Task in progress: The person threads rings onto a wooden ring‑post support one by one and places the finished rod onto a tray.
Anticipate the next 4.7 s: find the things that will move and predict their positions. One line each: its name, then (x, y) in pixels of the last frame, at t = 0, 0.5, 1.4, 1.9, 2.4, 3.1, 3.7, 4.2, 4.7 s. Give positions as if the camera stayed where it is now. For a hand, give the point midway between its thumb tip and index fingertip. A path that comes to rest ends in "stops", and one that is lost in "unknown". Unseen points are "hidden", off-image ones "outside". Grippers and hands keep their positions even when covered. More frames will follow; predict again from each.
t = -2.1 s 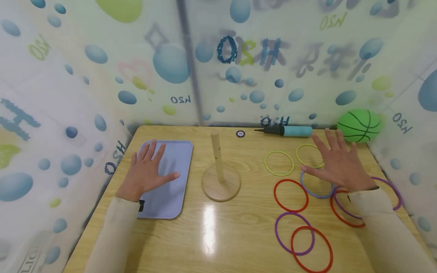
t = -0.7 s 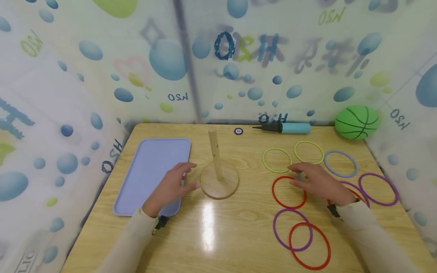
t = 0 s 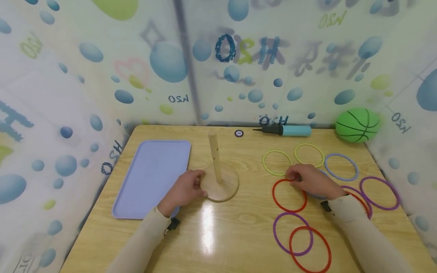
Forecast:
red plastic ring: (290, 196) (286, 193) (274, 178) (272, 164) (260, 152) (222, 141) (221, 158) (227, 168) (229, 176)
right hand: (284, 181) (284, 179) (282, 168) (283, 158) (275, 146) (238, 135) (233, 152) (235, 161) (235, 168)

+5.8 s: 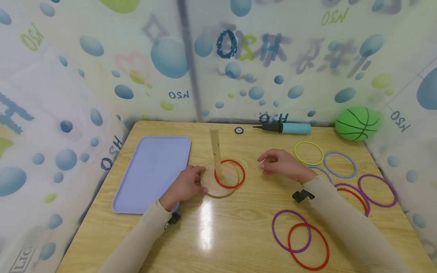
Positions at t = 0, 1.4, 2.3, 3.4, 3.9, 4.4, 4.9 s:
red plastic ring: (308, 246) (308, 246) (291, 211) (291, 189) (285, 169) (268, 145) (232, 135)
right hand: (256, 163) (299, 218) (296, 202) (300, 177) (296, 158) (281, 134) (247, 125)

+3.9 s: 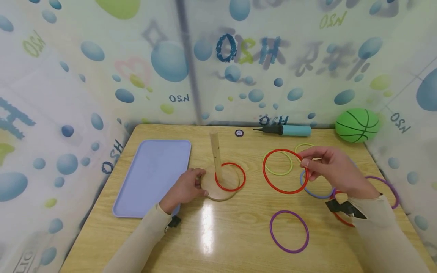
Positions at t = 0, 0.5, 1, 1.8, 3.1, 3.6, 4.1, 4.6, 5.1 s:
red plastic ring: (285, 171) (267, 148) (231, 138) (226, 158) (231, 174) stops
right hand: (296, 161) (281, 136) (247, 127) (235, 149) (237, 166) (244, 165) (268, 165) (302, 175) (336, 190)

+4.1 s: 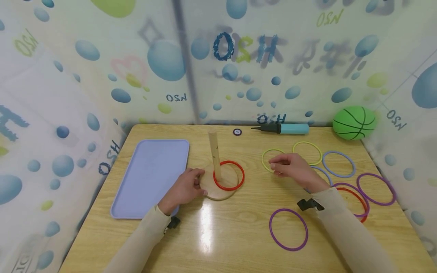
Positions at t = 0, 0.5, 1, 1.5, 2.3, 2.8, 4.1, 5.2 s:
red plastic ring: (348, 206) (348, 206) (348, 206) (348, 206) (345, 205) (345, 206) (355, 193) (355, 155)
purple plastic ring: (350, 199) (350, 199) (350, 199) (349, 200) (342, 196) (341, 196) (329, 187) (329, 187)
right hand: (266, 164) (301, 173) (335, 188) (357, 200) (359, 200) (355, 199) (370, 185) (370, 155)

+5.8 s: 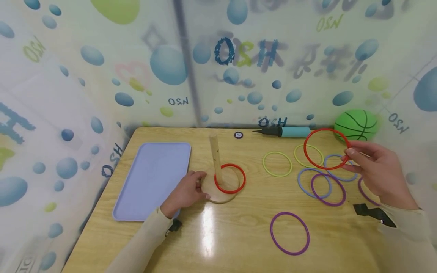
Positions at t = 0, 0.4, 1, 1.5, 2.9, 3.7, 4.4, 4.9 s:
red plastic ring: (327, 149) (303, 146) (255, 139) (223, 142) (229, 173) (232, 177) stops
right hand: (343, 149) (320, 142) (271, 132) (239, 134) (238, 164) (239, 169) (248, 166) (270, 168)

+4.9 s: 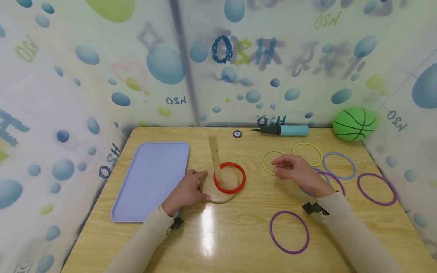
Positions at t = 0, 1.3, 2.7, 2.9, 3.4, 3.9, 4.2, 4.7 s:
purple plastic ring: (289, 232) (289, 224) (267, 193) (259, 182) (230, 148) (220, 146) (223, 155) (225, 167)
right hand: (269, 167) (277, 207) (270, 172) (264, 163) (242, 138) (232, 140) (233, 149) (234, 160)

